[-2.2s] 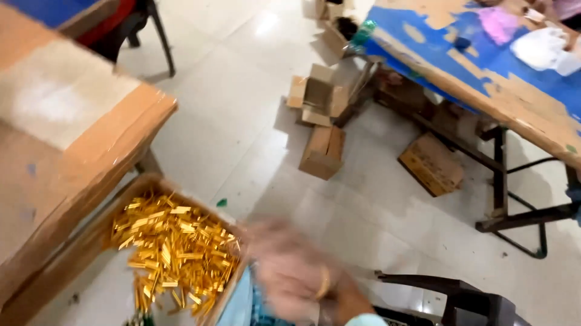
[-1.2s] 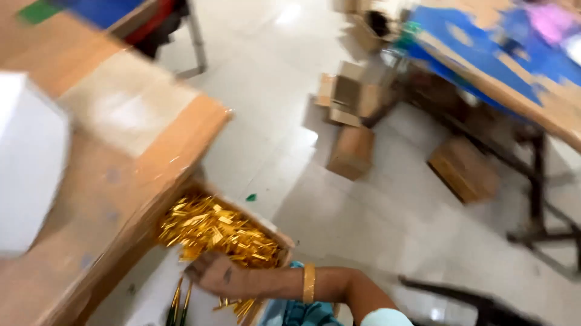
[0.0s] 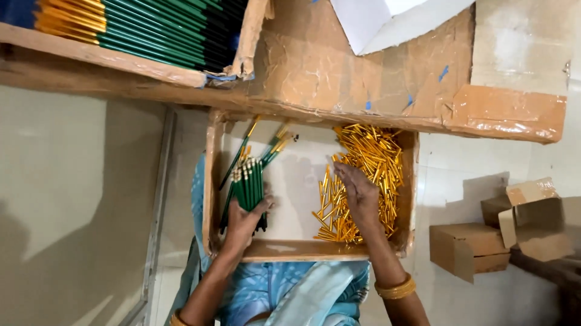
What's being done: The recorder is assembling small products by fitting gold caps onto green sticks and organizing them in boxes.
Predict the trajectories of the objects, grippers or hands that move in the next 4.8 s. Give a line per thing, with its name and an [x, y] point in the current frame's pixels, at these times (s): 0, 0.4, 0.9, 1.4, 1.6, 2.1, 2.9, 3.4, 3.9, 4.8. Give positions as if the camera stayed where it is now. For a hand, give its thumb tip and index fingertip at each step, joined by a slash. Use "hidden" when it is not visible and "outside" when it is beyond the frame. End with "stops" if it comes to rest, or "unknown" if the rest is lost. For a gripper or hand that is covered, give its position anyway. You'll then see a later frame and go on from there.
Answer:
bundle of green sticks: [249, 187] [275, 195] [278, 197] [279, 199] [286, 215] [264, 207] [289, 218] [263, 194] [285, 211] [274, 193]
gold cap: hidden [344, 181] [349, 177] [351, 186] [336, 190] [308, 190] hidden hidden hidden hidden
green stick: hidden hidden [315, 203] [318, 207] [311, 209] [290, 208] hidden hidden hidden hidden
gold cap: hidden hidden hidden hidden hidden hidden hidden [339, 165] [328, 186] hidden
left hand: [272, 199]/[268, 190] [292, 211]/[288, 205] [300, 218]/[300, 208] [298, 220]/[302, 212] [295, 224]/[298, 210] [280, 223]/[274, 222] [288, 225]/[286, 210] [284, 213]/[283, 202] [293, 221]/[296, 205] [293, 213]/[295, 205]
right hand: [342, 174]/[339, 163] [345, 188]/[342, 180] [352, 178]/[347, 176] [350, 185]/[348, 184] [335, 189]/[333, 190] [342, 166]/[344, 162] [325, 184]/[327, 184] [336, 165]/[335, 165] [327, 184]/[326, 187] [344, 173]/[336, 173]

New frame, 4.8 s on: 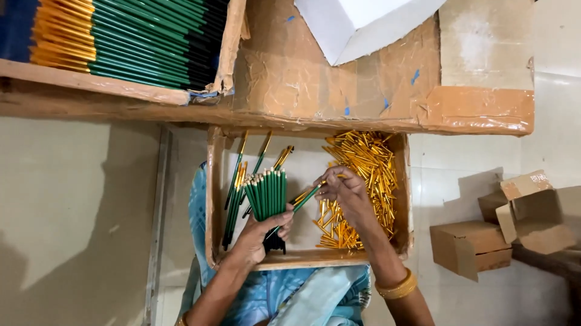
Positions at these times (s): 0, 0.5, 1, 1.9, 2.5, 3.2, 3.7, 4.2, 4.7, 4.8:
bundle of green sticks: [268, 199] [269, 203] [261, 215] [274, 209] [257, 210] [273, 203] [275, 218] [261, 203] [273, 205] [272, 205]
gold cap: [332, 179] [326, 190] hidden hidden hidden hidden hidden hidden hidden hidden
gold cap: hidden hidden hidden hidden hidden [326, 188] [320, 202] [314, 214] stops
green stick: hidden hidden hidden hidden hidden [295, 219] [292, 223] [288, 228] stops
left hand: [286, 217]/[288, 209] [288, 219]/[290, 212] [277, 227]/[270, 224] [293, 223]/[291, 217] [277, 223]/[274, 221] [296, 221]/[293, 213] [281, 225]/[276, 213] [278, 218]/[271, 209] [294, 221]/[293, 214] [295, 222]/[292, 215]
right hand: [333, 175]/[326, 177] [325, 187]/[322, 189] [341, 165]/[339, 156] [327, 189]/[327, 188] [338, 161]/[336, 156] [330, 185]/[330, 188] [332, 171]/[329, 169] [351, 156]/[350, 151] [334, 182]/[331, 183] [334, 183]/[331, 185]

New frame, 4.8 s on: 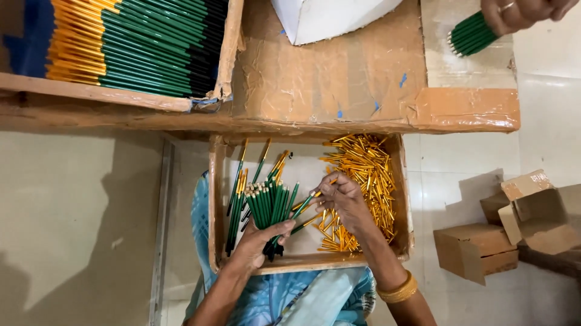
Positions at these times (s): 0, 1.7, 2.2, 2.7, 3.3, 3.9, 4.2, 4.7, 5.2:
bundle of green sticks: [268, 208] hidden hidden hidden [244, 206] [245, 205] [246, 201] [249, 194] [277, 217]
gold cap: hidden hidden hidden hidden hidden [304, 151] [295, 156] [316, 166] [310, 185]
green stick: hidden hidden hidden hidden hidden hidden hidden [286, 192] [295, 202]
right hand: [327, 184]/[324, 186] outside outside [323, 172]/[323, 155] [348, 149]/[343, 146] [323, 156]/[312, 144] [309, 162]/[301, 152] [318, 166]/[314, 163] [310, 185]/[308, 189]

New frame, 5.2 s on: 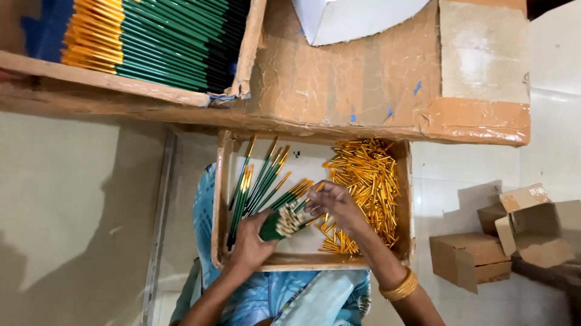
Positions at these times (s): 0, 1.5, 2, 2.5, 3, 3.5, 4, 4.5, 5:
bundle of green sticks: [280, 224] [261, 215] [267, 206] [280, 222] [259, 210] [273, 207] [261, 218] [268, 205] [263, 221]
gold cap: hidden hidden hidden hidden [324, 156] [321, 189] hidden hidden hidden
left hand: [280, 232]/[280, 214] [275, 228]/[270, 225] [287, 220]/[287, 212] [281, 229]/[275, 213] [277, 222]/[277, 217] [294, 220]/[293, 212] [275, 229]/[271, 220] [289, 219]/[290, 211] [277, 227]/[270, 218]
right hand: [314, 192]/[312, 196] [337, 163]/[331, 152] [324, 183]/[320, 182] [316, 194]/[312, 195] [337, 166]/[335, 160] [322, 189]/[321, 191] [324, 163]/[323, 152] [323, 179]/[322, 182] [336, 166]/[332, 163]

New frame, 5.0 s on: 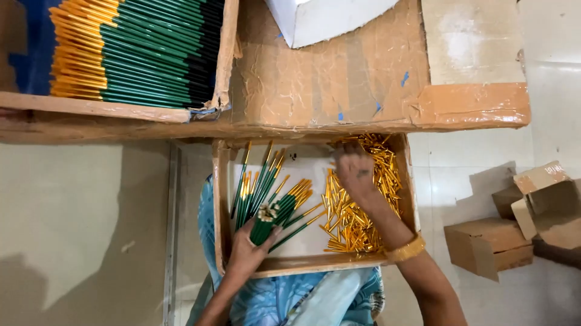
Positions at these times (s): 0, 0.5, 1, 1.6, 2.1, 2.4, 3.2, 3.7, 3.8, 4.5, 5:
bundle of green sticks: [264, 225] [266, 214] [272, 210] [259, 222] [266, 209] [268, 210] [260, 217] [270, 213] [280, 221] [261, 209] [264, 211]
gold cap: hidden hidden hidden hidden [317, 172] [314, 187] hidden hidden hidden hidden hidden
gold cap: hidden hidden hidden hidden hidden hidden [321, 162] [313, 192] [311, 195] hidden hidden
green stick: hidden hidden hidden hidden hidden hidden [284, 213] [297, 212] hidden hidden hidden
gold cap: hidden hidden hidden hidden hidden hidden hidden hidden hidden [322, 167] [321, 184]
left hand: [278, 230]/[272, 221] [285, 224]/[285, 218] [292, 221]/[294, 217] [273, 229]/[269, 227] [285, 219]/[288, 210] [288, 219]/[290, 211] [279, 226]/[278, 215] [290, 225]/[289, 217] [290, 229]/[287, 223] [282, 221]/[282, 207] [287, 220]/[289, 213]
right hand: [335, 165]/[331, 162] [333, 164]/[334, 160] [334, 181]/[330, 184] [329, 155]/[328, 152] [320, 172]/[316, 168] [316, 184]/[315, 183] [310, 163]/[312, 161] [311, 191]/[310, 195] [308, 194]/[308, 200] [319, 169]/[319, 166] [322, 178]/[319, 182]

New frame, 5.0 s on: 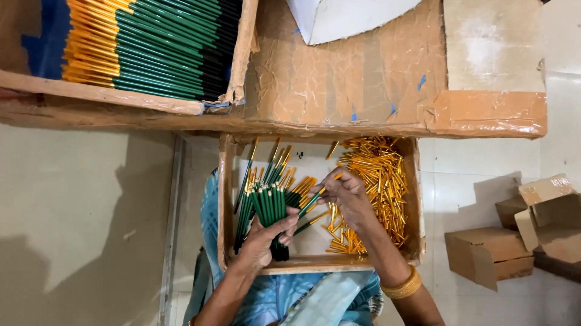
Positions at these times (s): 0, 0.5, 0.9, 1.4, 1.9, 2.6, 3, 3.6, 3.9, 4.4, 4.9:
bundle of green sticks: [270, 210] [271, 221] [266, 210] [280, 221] [267, 211] [277, 212] [278, 213] [266, 214] [273, 210] [279, 211] [303, 229]
gold cap: hidden hidden [322, 168] [314, 192] hidden hidden hidden hidden hidden hidden hidden
green stick: hidden hidden hidden hidden hidden [306, 214] [300, 226] hidden hidden hidden hidden
gold cap: hidden hidden hidden hidden hidden [316, 151] [316, 151] [322, 146] [325, 166] [327, 194] hidden
left hand: [292, 220]/[294, 213] [282, 229]/[279, 224] [284, 219]/[287, 210] [288, 226]/[285, 219] [283, 223]/[278, 209] [296, 222]/[300, 214] [298, 225]/[300, 218] [276, 225]/[277, 218] [289, 219]/[291, 208] [297, 222]/[301, 215] [297, 239]/[297, 223]
right hand: [330, 178]/[327, 183] [341, 160]/[330, 146] [322, 170]/[319, 167] [315, 191]/[315, 192] [346, 164]/[345, 157] [332, 185]/[328, 187] [328, 194]/[326, 196] [320, 161]/[322, 162] [320, 171]/[320, 169] [325, 192]/[324, 193] [347, 160]/[346, 150]

